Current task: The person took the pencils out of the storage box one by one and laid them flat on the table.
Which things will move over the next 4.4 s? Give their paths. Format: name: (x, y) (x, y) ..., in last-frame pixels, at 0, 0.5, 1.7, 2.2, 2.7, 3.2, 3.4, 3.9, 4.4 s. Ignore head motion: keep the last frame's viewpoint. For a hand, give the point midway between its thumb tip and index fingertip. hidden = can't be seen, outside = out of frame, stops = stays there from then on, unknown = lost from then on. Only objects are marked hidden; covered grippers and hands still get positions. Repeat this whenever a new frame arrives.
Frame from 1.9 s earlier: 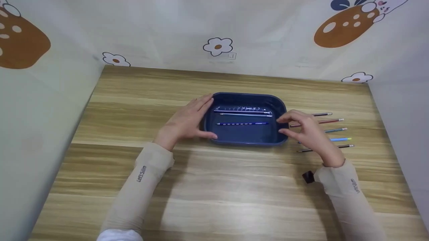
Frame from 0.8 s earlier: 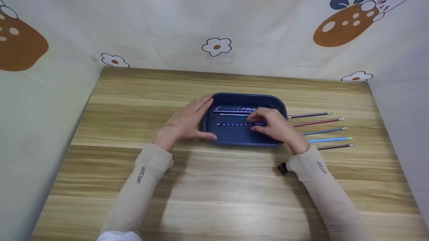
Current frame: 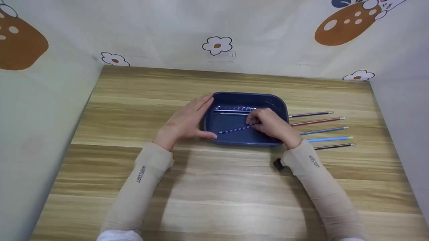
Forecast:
purple patterned pencil: (245, 127) (247, 126) (285, 141) (309, 151) (321, 156) (328, 155) stops
right hand: (248, 127) (251, 124) (290, 141) (311, 153) (325, 158) (334, 157) (336, 156) (334, 152) (325, 145)

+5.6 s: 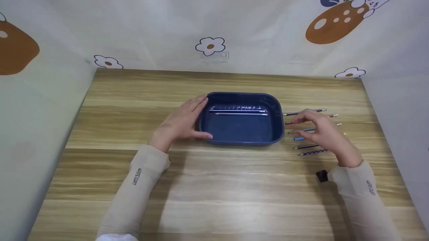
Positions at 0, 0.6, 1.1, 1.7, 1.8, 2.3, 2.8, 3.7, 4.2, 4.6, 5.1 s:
teal pencil: (241, 114) (241, 114) (241, 114) (241, 114) (241, 114) (241, 114) (241, 114) (243, 121) (242, 122) (243, 123) (247, 129)
right hand: (292, 130) (277, 126) (268, 125) (258, 126) (256, 125) (246, 122) (242, 119) (244, 121) (242, 122) (244, 123) (248, 130)

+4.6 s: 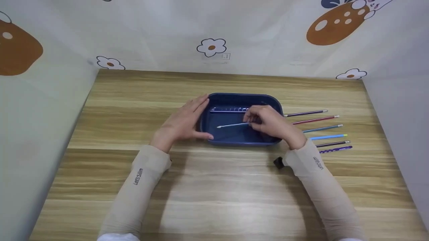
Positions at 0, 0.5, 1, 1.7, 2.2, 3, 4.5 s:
teal pencil: (244, 123) (248, 129) (253, 139) (265, 153) (275, 162) (300, 167) (313, 162)
right hand: (245, 124) (249, 131) (256, 140) (268, 154) (279, 163) (302, 171) (315, 165)

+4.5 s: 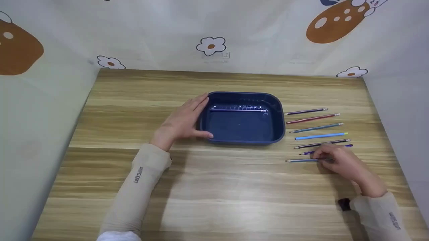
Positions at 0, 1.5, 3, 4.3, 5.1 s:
right hand: (315, 163) (307, 155) (264, 128) (250, 116) (254, 120)

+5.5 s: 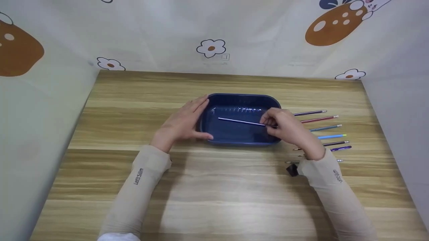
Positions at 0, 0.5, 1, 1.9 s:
dark blue striped pencil: (247, 123) (270, 137) (292, 151) (311, 170)
right hand: (263, 127) (284, 142) (303, 157) (323, 173)

